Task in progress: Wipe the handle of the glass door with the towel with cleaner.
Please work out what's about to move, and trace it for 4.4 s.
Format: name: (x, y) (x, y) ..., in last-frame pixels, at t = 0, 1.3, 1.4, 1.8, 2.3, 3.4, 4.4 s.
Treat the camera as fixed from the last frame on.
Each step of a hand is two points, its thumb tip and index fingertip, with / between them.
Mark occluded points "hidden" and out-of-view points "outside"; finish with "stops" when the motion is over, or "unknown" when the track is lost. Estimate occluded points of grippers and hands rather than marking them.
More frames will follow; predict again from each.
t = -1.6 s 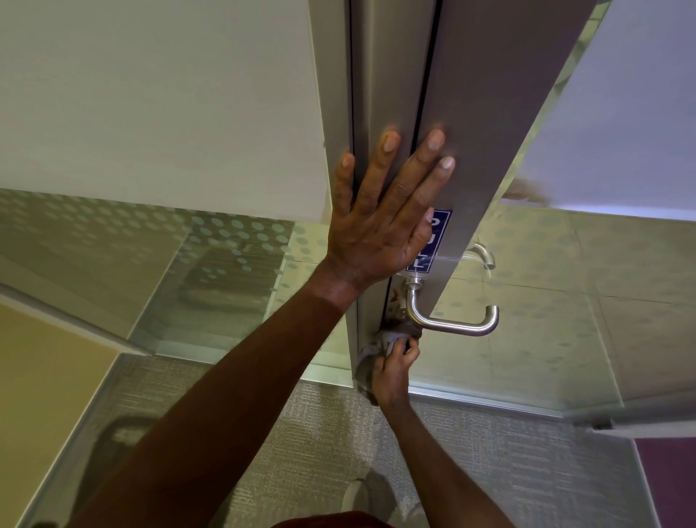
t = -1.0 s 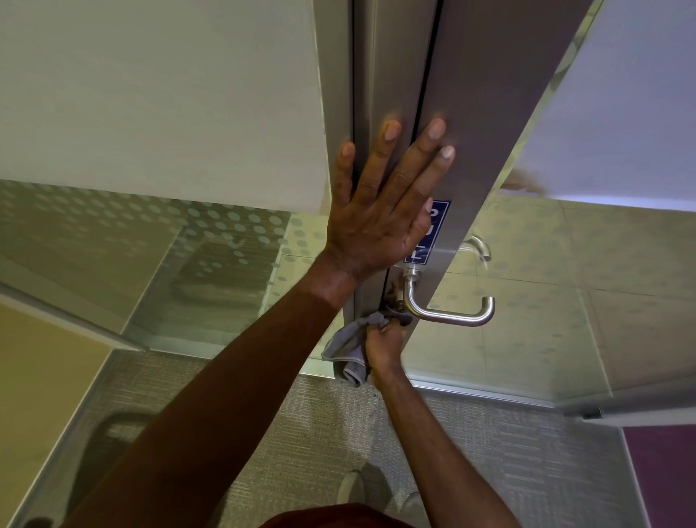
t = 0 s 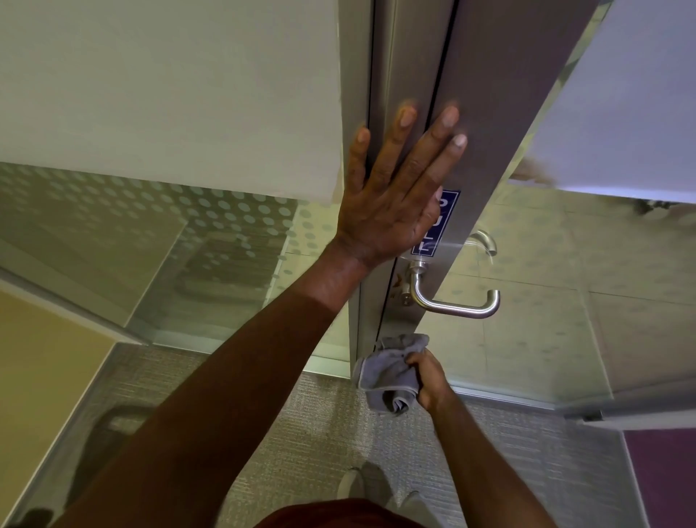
grey towel: (389, 373) (374, 341) (373, 341) (377, 330) (376, 342) (376, 348) (366, 314)
right hand: (407, 366)/(399, 353) (388, 337)/(380, 326) (389, 337)/(382, 323) (398, 325)/(393, 313) (392, 340)/(382, 327) (388, 343)/(384, 332) (375, 319)/(378, 296)

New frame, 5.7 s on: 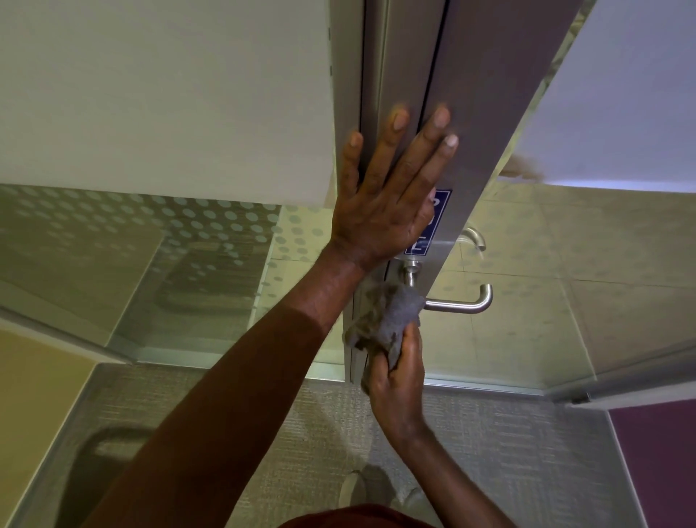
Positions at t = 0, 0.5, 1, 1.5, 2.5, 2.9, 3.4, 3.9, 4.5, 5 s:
grey towel: (384, 319) (374, 296) (371, 291) (370, 308) (378, 289) (403, 315) (370, 313) (411, 317) (382, 326) (367, 346)
right hand: (380, 346)/(387, 309) (367, 328)/(379, 297) (366, 318)/(393, 272) (368, 340)/(381, 303) (375, 315)/(389, 278) (412, 345)/(411, 306) (380, 323)/(394, 290) (405, 334)/(395, 294) (398, 337)/(407, 310) (383, 338)/(380, 321)

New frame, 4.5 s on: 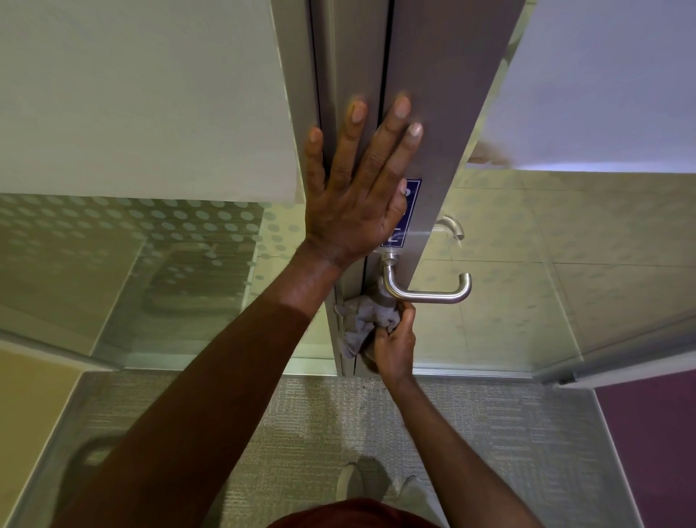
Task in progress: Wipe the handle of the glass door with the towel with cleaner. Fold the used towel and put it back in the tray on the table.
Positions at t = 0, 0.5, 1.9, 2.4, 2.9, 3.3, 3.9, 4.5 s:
grey towel: (365, 320) (351, 341) (360, 331) (386, 388) (413, 354) (400, 388) (392, 477) outside
left hand: (390, 170)/(395, 121) (389, 170)/(394, 121) (389, 171)/(397, 117) (391, 240)/(392, 201) (425, 365)/(418, 333) (380, 366)/(378, 348) (362, 453)/(368, 432) outside
right hand: (382, 330)/(390, 303) (367, 333)/(363, 316) (380, 335)/(370, 313) (400, 397)/(398, 342) (411, 390)/(427, 322) (435, 370)/(449, 328) (419, 488)/(430, 411) outside

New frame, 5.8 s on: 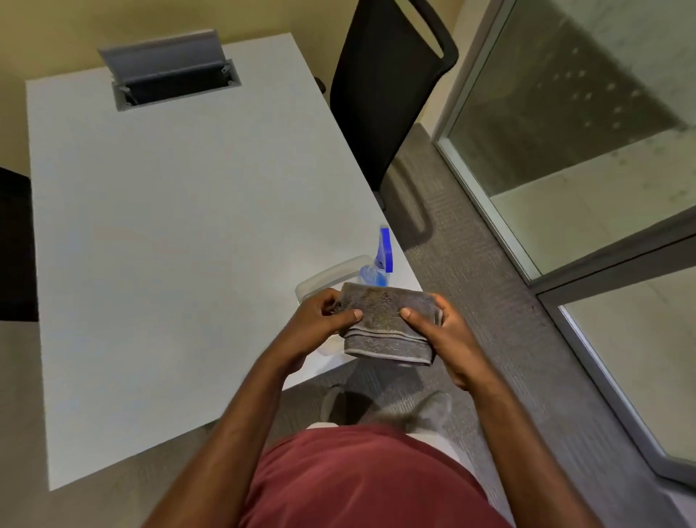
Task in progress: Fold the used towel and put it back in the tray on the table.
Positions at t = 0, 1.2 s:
grey towel: (389, 322) (331, 303)
left hand: (355, 309)/(351, 301) (319, 296)/(322, 288)
right hand: (401, 311)/(408, 294) (335, 331)/(335, 313)

